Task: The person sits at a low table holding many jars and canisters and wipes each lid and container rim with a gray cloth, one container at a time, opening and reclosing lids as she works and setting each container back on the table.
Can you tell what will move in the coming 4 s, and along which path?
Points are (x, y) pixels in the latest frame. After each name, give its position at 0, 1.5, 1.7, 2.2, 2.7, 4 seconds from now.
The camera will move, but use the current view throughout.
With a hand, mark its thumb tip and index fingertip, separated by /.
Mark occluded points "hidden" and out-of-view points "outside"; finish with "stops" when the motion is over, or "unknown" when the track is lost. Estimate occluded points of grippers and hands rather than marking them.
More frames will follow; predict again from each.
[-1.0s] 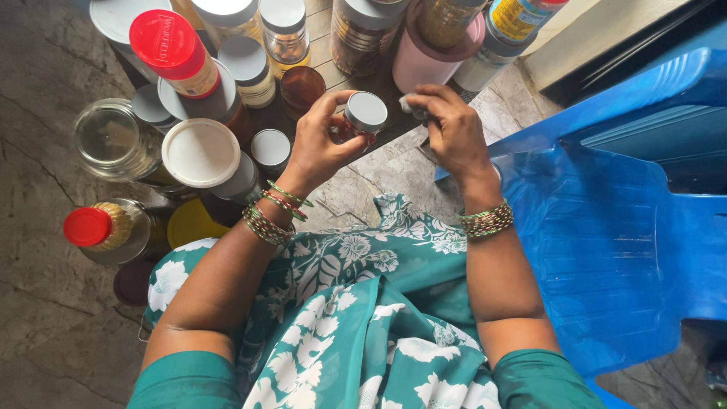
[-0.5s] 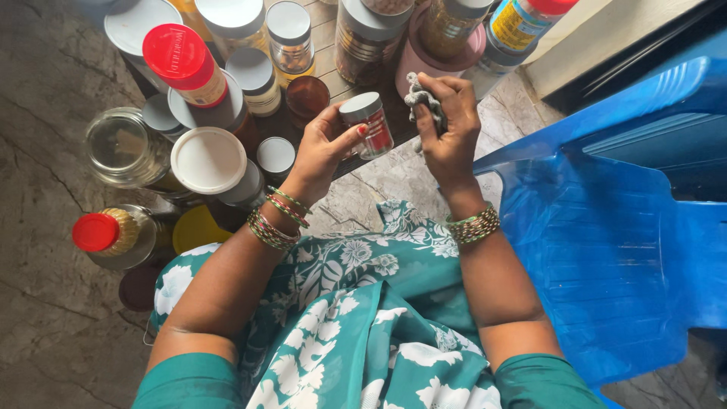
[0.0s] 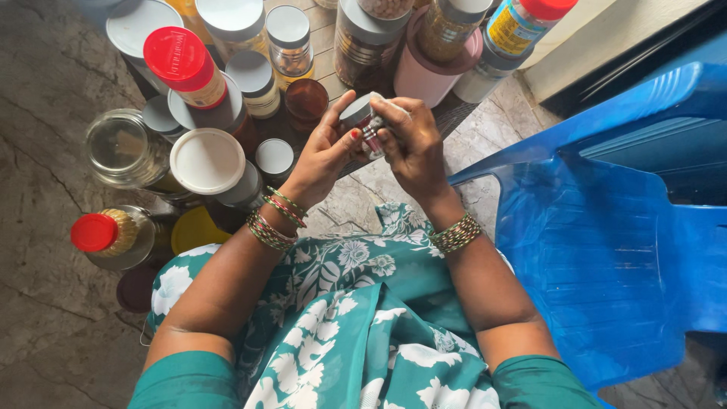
small gray-lidded jar with red label: (362, 123) (377, 133) (361, 135) (373, 129) (356, 111) (386, 89)
gray cloth: (376, 127) (400, 132) (374, 126) (398, 138) (429, 108) (456, 123)
left hand: (356, 134)/(355, 98) (370, 149)/(369, 108) (370, 147)/(365, 111) (371, 154)/(367, 96) (358, 133)/(347, 79) (334, 115)/(320, 65)
right hand: (379, 129)/(374, 102) (392, 115)/(380, 94) (374, 131)/(375, 103) (412, 105)/(382, 121) (444, 84)/(419, 95) (453, 114)/(465, 91)

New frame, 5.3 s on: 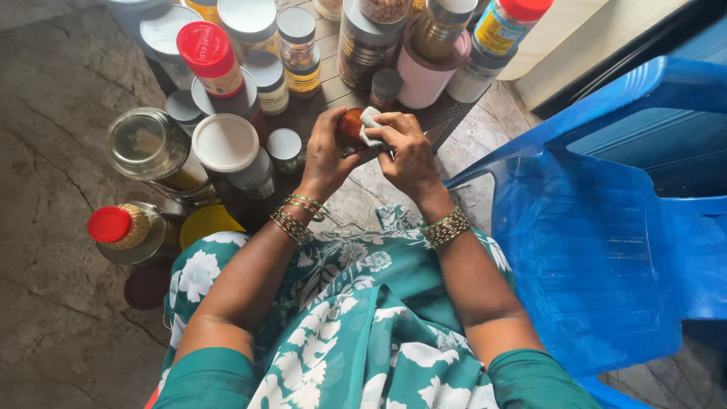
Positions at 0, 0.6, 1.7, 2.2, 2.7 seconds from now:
gray cloth: (371, 126) (405, 133) (391, 133) (357, 127) (399, 102)
left hand: (365, 151)/(343, 106) (365, 152)/(354, 100) (363, 152)/(358, 101) (366, 151)/(355, 102) (356, 127)/(345, 97)
right hand: (383, 148)/(369, 131) (411, 131)/(399, 118) (408, 142)/(386, 128) (385, 149)/(358, 122) (417, 132)/(396, 100)

